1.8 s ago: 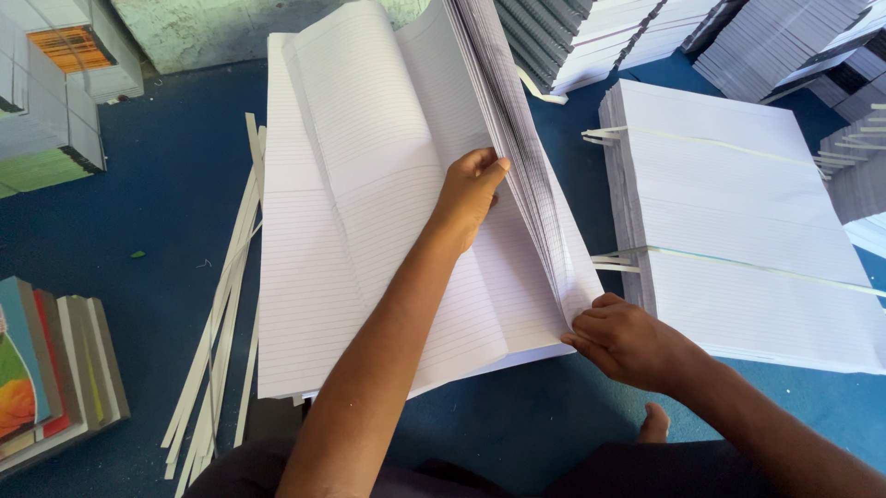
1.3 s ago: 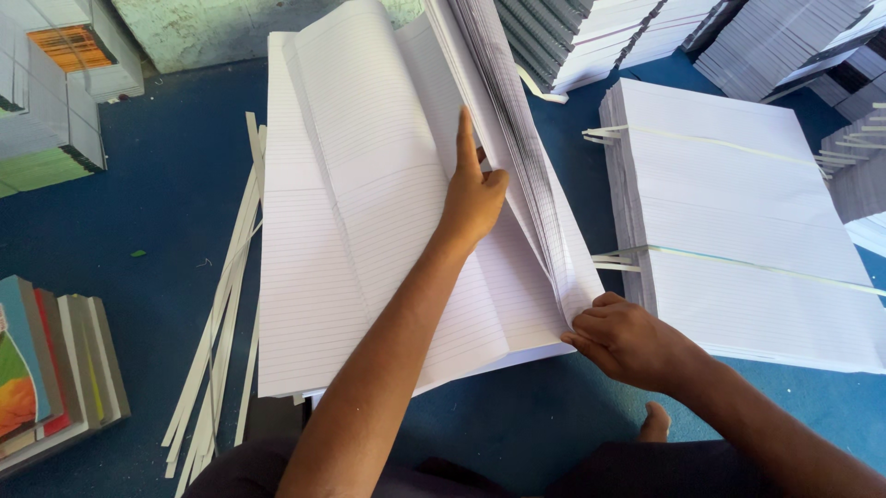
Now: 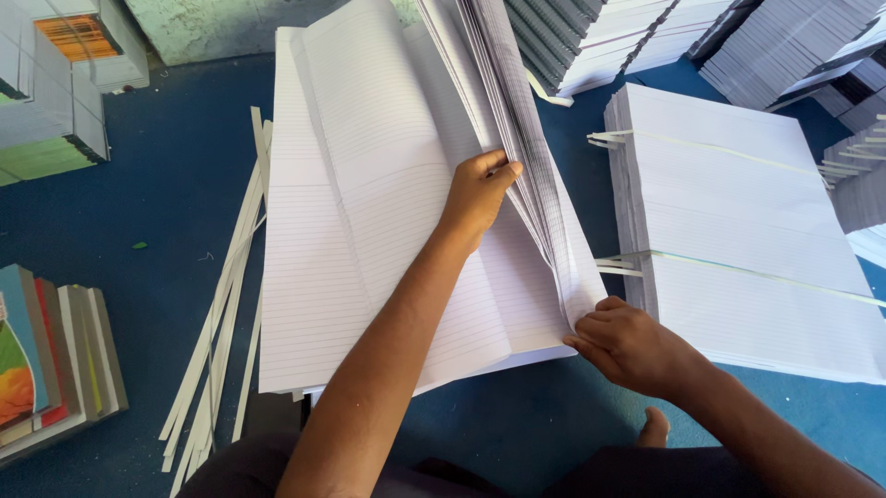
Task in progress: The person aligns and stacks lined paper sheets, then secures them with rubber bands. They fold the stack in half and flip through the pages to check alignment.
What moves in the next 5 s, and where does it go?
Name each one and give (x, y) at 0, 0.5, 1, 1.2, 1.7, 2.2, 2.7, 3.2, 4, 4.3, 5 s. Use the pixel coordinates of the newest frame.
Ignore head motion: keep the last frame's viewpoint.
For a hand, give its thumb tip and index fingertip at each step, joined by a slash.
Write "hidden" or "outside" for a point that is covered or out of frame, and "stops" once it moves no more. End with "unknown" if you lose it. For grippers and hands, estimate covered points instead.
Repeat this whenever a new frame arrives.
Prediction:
left hand: (521, 164)/(523, 172) (506, 175)/(480, 119) (528, 163)/(511, 156) (529, 168)/(510, 154) (524, 170)/(514, 160) (507, 179)/(507, 134) (518, 163)/(518, 156) (513, 172)/(514, 175) (511, 173)/(493, 122) (526, 154)/(520, 156) (525, 165)/(525, 170)

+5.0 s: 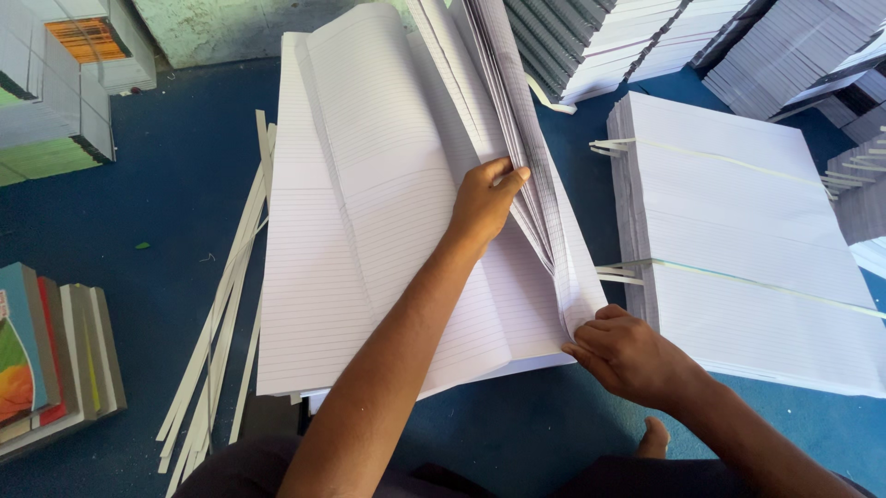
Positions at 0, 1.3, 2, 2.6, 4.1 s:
left hand: (528, 169)/(528, 174) (538, 166)/(522, 167) (530, 173)/(521, 163) (521, 180)/(506, 151) (530, 174)/(515, 157)

